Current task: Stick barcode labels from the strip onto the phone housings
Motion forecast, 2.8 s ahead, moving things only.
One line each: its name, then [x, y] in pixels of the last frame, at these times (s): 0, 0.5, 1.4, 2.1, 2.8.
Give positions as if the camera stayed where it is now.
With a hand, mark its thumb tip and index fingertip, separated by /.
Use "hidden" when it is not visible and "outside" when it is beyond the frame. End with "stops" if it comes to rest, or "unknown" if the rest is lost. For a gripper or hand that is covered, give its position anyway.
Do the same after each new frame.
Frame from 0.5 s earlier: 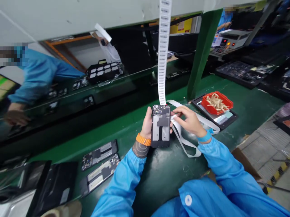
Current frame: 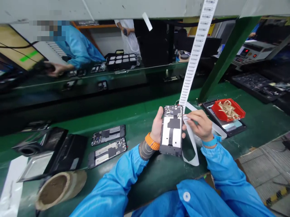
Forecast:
black phone housing: [172, 130] [170, 130] [171, 129] [149, 123] [151, 120]
long white barcode label strip: [183, 101] [173, 98] [177, 100] [179, 105] [179, 105]
small white barcode label: hidden hidden hidden [157, 135] [152, 138]
left hand: [162, 107]/[187, 115] [161, 106]/[185, 116] [163, 107]/[186, 122] [154, 110]/[156, 111] [147, 108]/[154, 105]
right hand: [187, 120]/[185, 116] [189, 118]/[186, 115] [188, 119]/[186, 119] [156, 132]/[161, 133] [153, 136]/[157, 134]

